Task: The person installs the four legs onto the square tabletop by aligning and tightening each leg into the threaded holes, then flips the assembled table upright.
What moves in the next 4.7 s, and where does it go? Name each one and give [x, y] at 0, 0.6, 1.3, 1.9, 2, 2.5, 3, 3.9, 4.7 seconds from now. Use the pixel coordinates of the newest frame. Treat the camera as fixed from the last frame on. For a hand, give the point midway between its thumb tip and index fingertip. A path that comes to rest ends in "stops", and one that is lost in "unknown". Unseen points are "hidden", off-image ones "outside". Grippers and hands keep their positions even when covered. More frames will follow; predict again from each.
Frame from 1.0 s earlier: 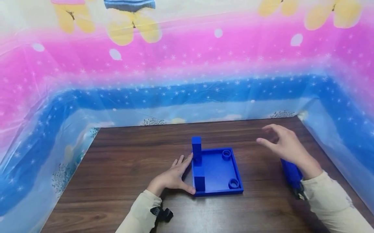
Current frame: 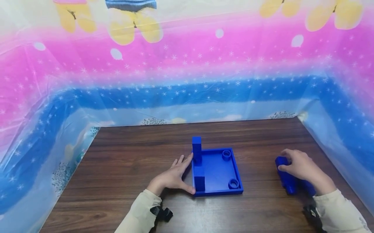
blue square table leg: [286, 175] [277, 170] [252, 143] [232, 139] [230, 140] [228, 144] stops
right hand: [271, 159] [266, 155] [244, 132] [224, 130] [223, 131] [219, 137] [219, 138] [219, 142] [220, 142]

